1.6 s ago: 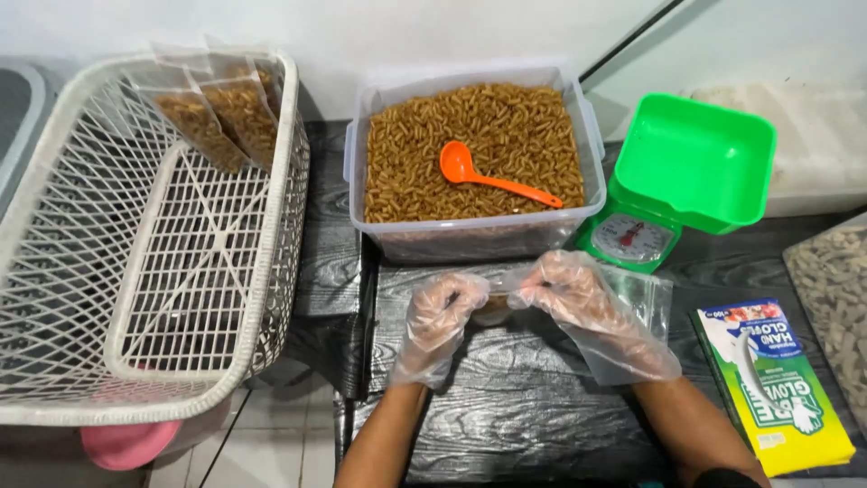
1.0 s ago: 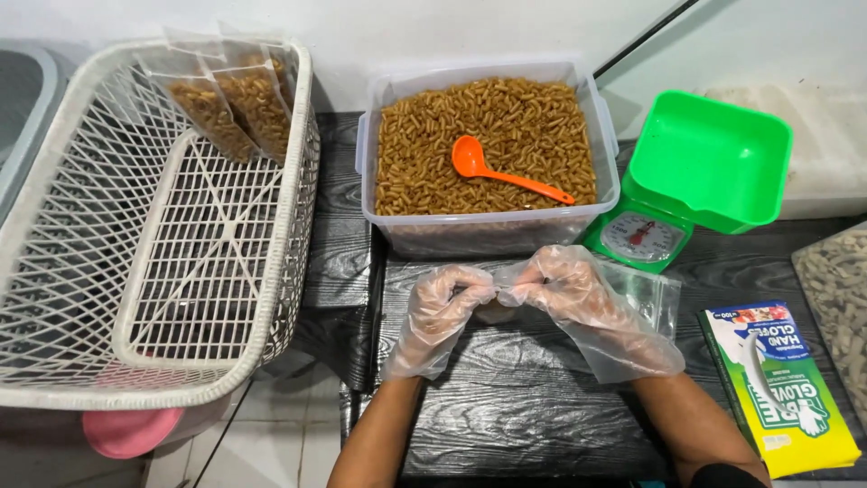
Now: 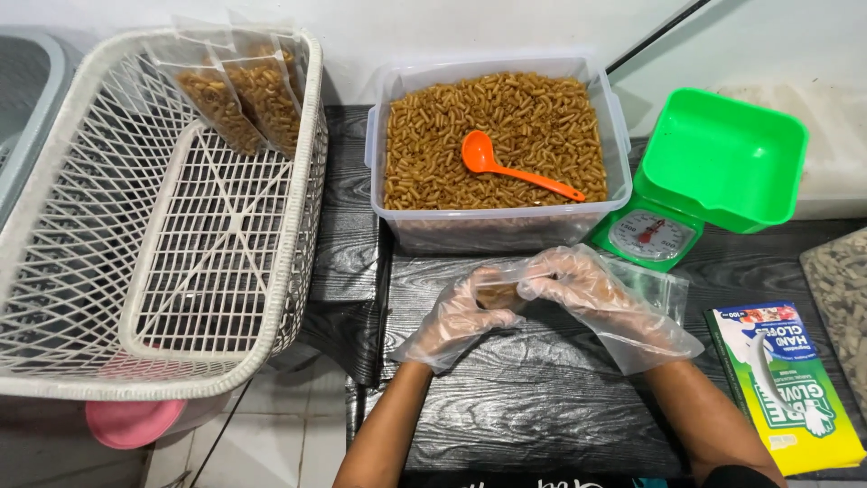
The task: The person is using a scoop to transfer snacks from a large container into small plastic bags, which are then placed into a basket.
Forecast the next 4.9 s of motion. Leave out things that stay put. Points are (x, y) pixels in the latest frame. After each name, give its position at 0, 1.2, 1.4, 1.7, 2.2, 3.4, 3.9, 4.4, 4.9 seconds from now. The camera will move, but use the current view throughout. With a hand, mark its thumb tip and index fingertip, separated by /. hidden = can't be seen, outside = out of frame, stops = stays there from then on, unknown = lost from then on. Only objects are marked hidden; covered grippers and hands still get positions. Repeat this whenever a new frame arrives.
clear plastic bag filled with snacks: (497, 291) (213, 140) (225, 133) (249, 118) (250, 110) (259, 126) stops
small clear plastic bag: (657, 296) (657, 296) (657, 296) (657, 296) (657, 296) (657, 296) (638, 297) (584, 322) (553, 285)
left hand: (533, 325)/(524, 279) (218, 134)/(184, 190) (262, 164)/(253, 187) (288, 184)/(300, 154) (291, 170)/(294, 173) (551, 321)/(499, 340) (521, 304)/(569, 302) (612, 377)/(611, 287) (578, 340)/(536, 225)
right hand: (519, 287)/(515, 277) (182, 85)/(223, 107) (224, 93)/(227, 100) (254, 60)/(253, 72) (392, 135)/(388, 133) (642, 339)/(656, 267) (675, 309)/(703, 298) (590, 288)/(586, 255) (593, 289)/(571, 268)

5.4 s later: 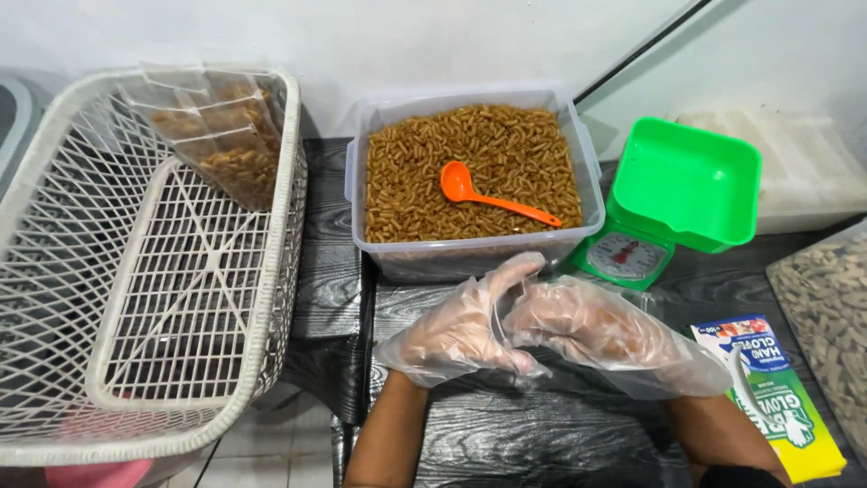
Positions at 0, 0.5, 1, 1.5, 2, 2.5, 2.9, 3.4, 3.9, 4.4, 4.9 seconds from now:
small clear plastic bag: (509, 319) (460, 282) (375, 272) (381, 262) (383, 265) (423, 313) (433, 308) (429, 298) (427, 302) (425, 300) (423, 292)
orange plastic scoop: (488, 199) (488, 199) (482, 200) (466, 173) (447, 171) (430, 179) (451, 204) (451, 203) (473, 202) (458, 213) (469, 188)
left hand: (535, 378)/(538, 260) (493, 307)/(480, 243) (418, 265)/(386, 220) (410, 246)/(348, 211) (411, 250)/(359, 216) (443, 312)/(464, 250) (412, 299)/(480, 259) (411, 294)/(480, 259) (405, 275)/(483, 258) (395, 298)/(477, 251) (410, 313)/(474, 254)
right hand: (526, 327)/(511, 315) (524, 255)/(507, 256) (492, 187)/(497, 181) (475, 185)/(490, 179) (432, 160)/(446, 155) (430, 186)/(441, 188) (468, 184)/(458, 195) (487, 168)/(475, 180) (543, 190)/(521, 181) (512, 241)/(507, 233) (477, 186)/(474, 187)

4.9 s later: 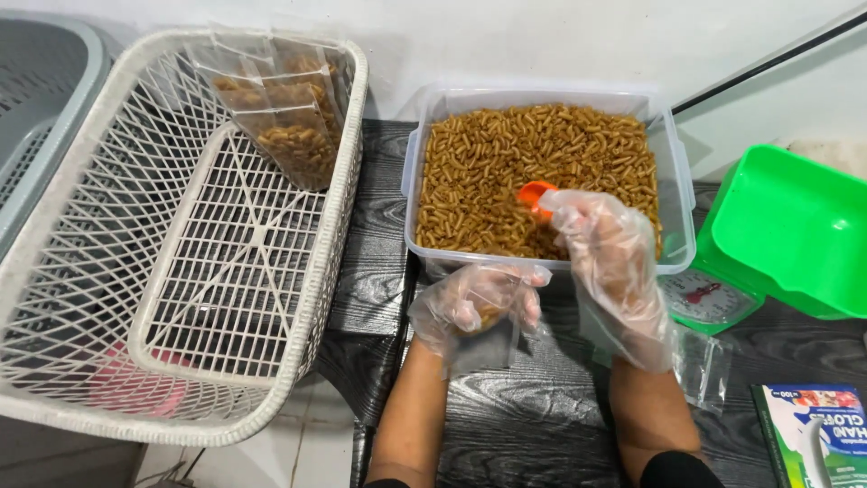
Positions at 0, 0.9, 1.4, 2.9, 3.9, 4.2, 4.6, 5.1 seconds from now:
orange plastic scoop: (545, 202) (544, 214) (532, 249) (528, 211) (519, 181) (468, 184) (472, 229) (521, 211)
left hand: (465, 336)/(543, 280) (471, 316)/(553, 277) (452, 310)/(547, 271) (457, 316)/(541, 273) (449, 321)/(536, 270) (449, 324)/(533, 276) (456, 318)/(536, 275) (459, 313)/(542, 273)
right hand: (559, 205)/(553, 204) (637, 200)/(613, 198) (639, 290)/(613, 271) (622, 196)/(593, 200) (591, 217)/(556, 205) (493, 184)/(475, 188) (529, 204)/(501, 216) (615, 191)/(582, 195)

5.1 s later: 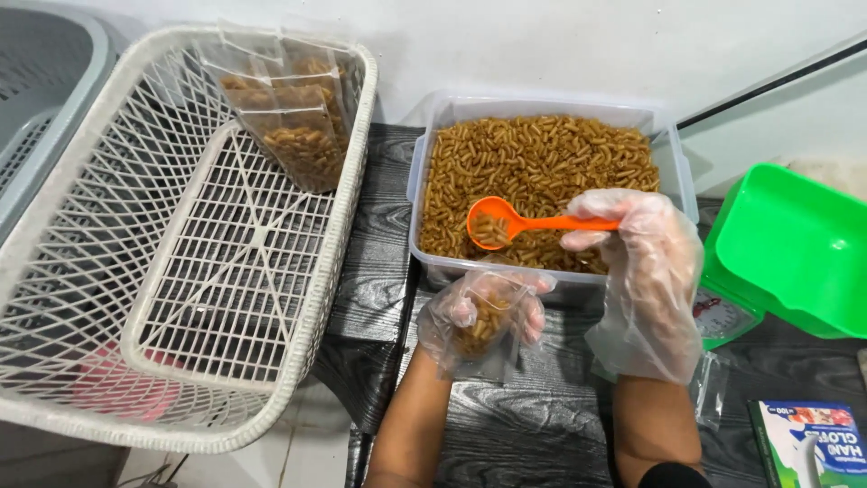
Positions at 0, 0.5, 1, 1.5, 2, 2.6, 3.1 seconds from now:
orange plastic scoop: (531, 222) (529, 254) (586, 198) (492, 232) (508, 229) (530, 244) (550, 196)
right hand: (628, 207)/(593, 209) (656, 292)/(611, 270) (619, 215)/(588, 213) (532, 232)/(507, 236) (588, 201)/(556, 207) (632, 289)/(595, 269) (588, 217)/(557, 207)

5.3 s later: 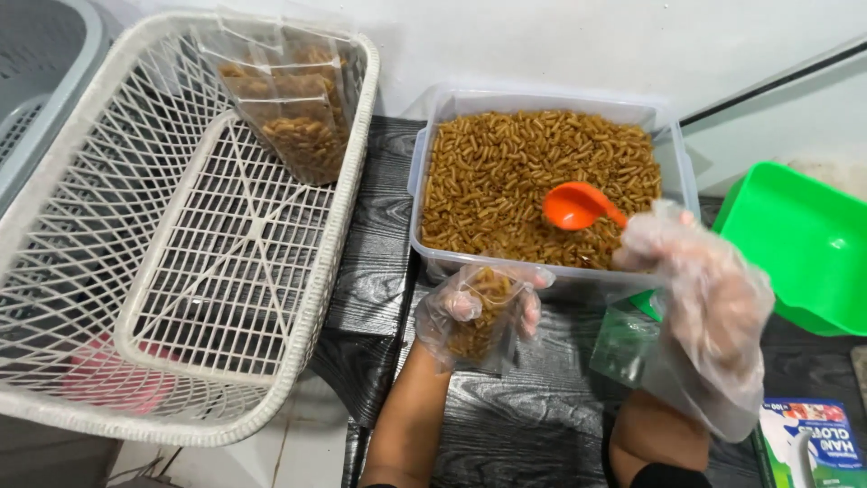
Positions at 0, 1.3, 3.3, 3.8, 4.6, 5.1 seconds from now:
small clear plastic bag: (480, 316) (481, 319) (542, 393) (600, 386) (579, 341) (587, 325)
orange plastic scoop: (603, 205) (569, 226) (580, 249) stops
left hand: (472, 315)/(547, 283) (476, 313)/(547, 286) (558, 419)/(626, 352) (576, 397)/(577, 366) (529, 338)/(519, 326) (529, 327)/(526, 320)
right hand: (709, 272)/(646, 248) (701, 233)/(651, 220) (611, 386)/(603, 320) (641, 380)/(649, 381) (640, 378)/(633, 374) (652, 347)/(643, 349)

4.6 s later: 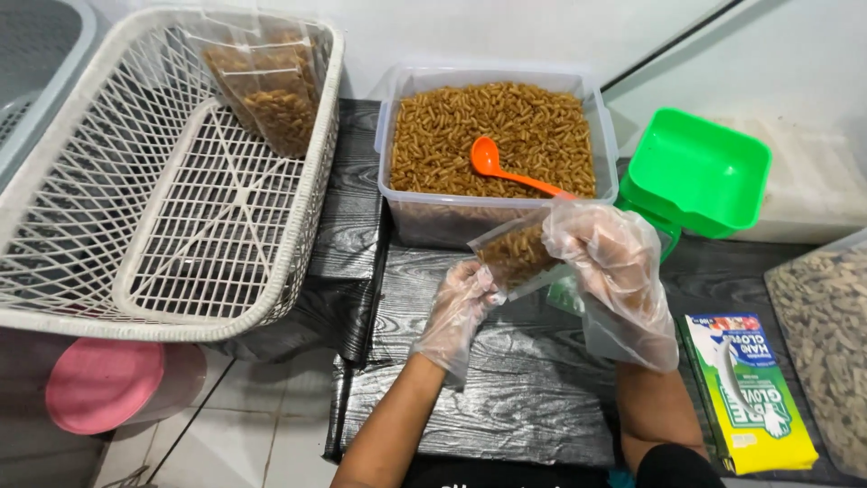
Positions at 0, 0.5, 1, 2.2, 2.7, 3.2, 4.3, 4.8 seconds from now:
small clear plastic bag: (522, 252) (529, 241) (533, 250) (568, 242) (550, 254) (483, 262) (432, 256) (426, 245)
orange plastic scoop: (512, 176) (512, 176) (512, 176) (512, 176) (512, 176) (512, 176) (490, 148) (462, 176)
left hand: (488, 273)/(480, 265) (489, 265)/(486, 261) (503, 272)/(500, 265) (524, 270)/(525, 272) (507, 275)/(503, 269) (486, 255)/(489, 243) (454, 265)/(414, 239) (442, 263)/(400, 228)
right hand: (551, 239)/(548, 240) (562, 221)/(558, 227) (568, 229)/(564, 238) (633, 223)/(638, 225) (575, 228)/(581, 236) (508, 232)/(483, 242) (482, 158)/(494, 152) (474, 173)/(472, 173)

